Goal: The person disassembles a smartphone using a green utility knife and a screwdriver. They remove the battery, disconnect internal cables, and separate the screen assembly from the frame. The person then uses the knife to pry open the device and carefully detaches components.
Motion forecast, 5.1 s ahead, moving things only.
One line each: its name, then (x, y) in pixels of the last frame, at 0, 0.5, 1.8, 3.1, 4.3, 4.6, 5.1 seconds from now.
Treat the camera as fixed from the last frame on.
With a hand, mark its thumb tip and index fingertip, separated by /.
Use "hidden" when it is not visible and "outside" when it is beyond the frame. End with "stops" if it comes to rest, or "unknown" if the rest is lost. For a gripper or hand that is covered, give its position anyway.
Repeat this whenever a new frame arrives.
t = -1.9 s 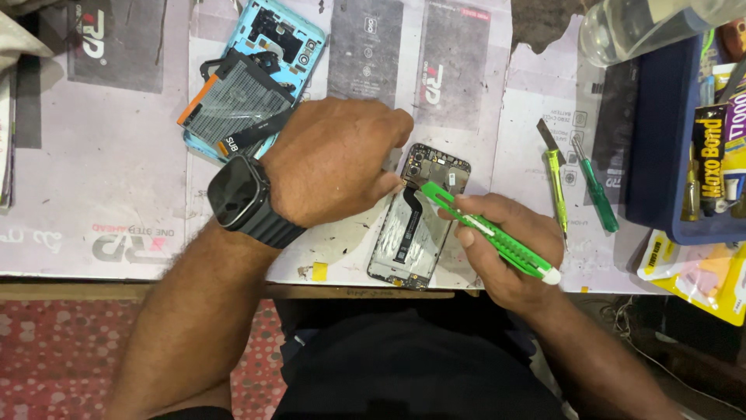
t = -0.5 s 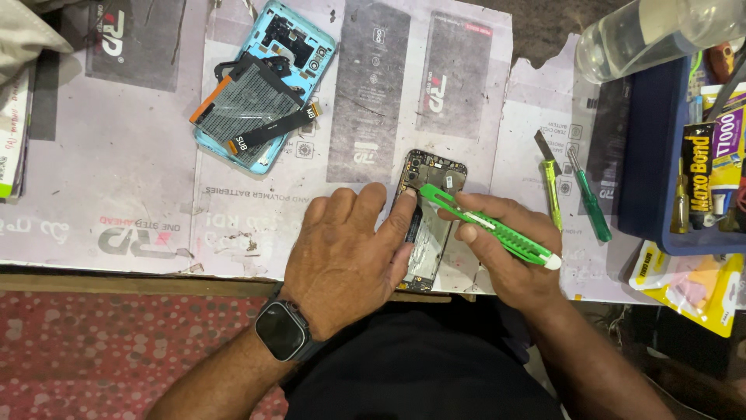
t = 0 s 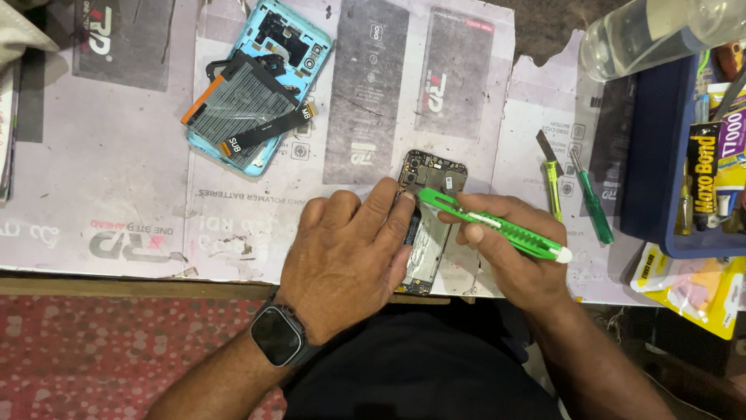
green utility knife: (493, 225) (489, 231) (530, 219) (480, 222) (478, 211) stops
right hand: (472, 229)/(462, 200) (464, 233)/(458, 203) (522, 226)/(518, 206) (490, 234)/(487, 212) (495, 222)/(487, 206) stops

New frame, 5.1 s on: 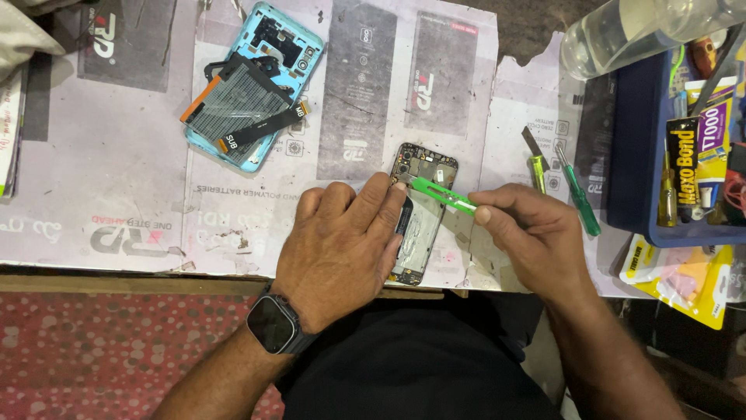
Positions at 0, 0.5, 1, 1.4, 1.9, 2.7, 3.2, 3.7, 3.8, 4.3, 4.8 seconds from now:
green utility knife: (469, 208) (464, 207) (464, 207) (504, 223) (538, 232) (504, 237) (503, 241) (509, 237) (508, 226) (507, 213) (518, 178)
right hand: (480, 215)/(472, 201) (477, 215)/(469, 201) (479, 216)/(471, 202) (515, 241)/(522, 220) (538, 263)/(553, 224) (509, 243)/(521, 220) (509, 247)/(518, 226) (516, 244)/(526, 221) (516, 235)/(524, 213) (518, 223)/(522, 200) (541, 196)/(530, 172)

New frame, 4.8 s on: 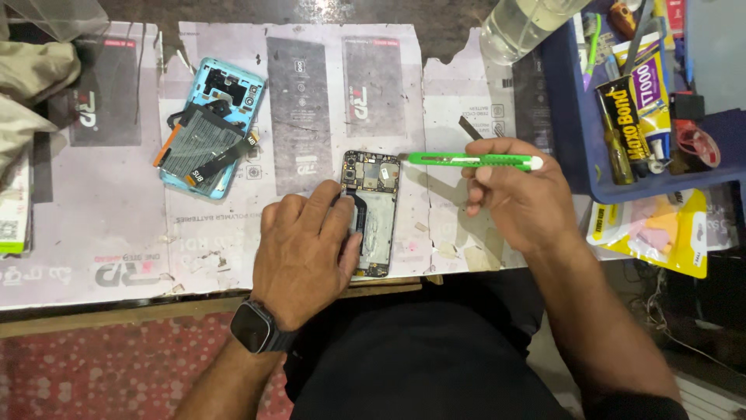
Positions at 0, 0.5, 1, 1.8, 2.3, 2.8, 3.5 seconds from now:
green utility knife: (473, 161) (468, 160) (466, 163) (422, 163) (426, 194) stops
left hand: (354, 238)/(348, 200) (357, 238)/(344, 181) (363, 206)/(365, 156) (364, 204)/(362, 154) (344, 216)/(319, 172) (337, 230)/(308, 225) (338, 229)/(309, 225)
right hand: (484, 171)/(473, 151) (484, 177)/(473, 155) (482, 182)/(471, 160) (402, 190)/(396, 153) (376, 169)/(370, 148) (379, 164)/(370, 146) (383, 160)/(373, 143)

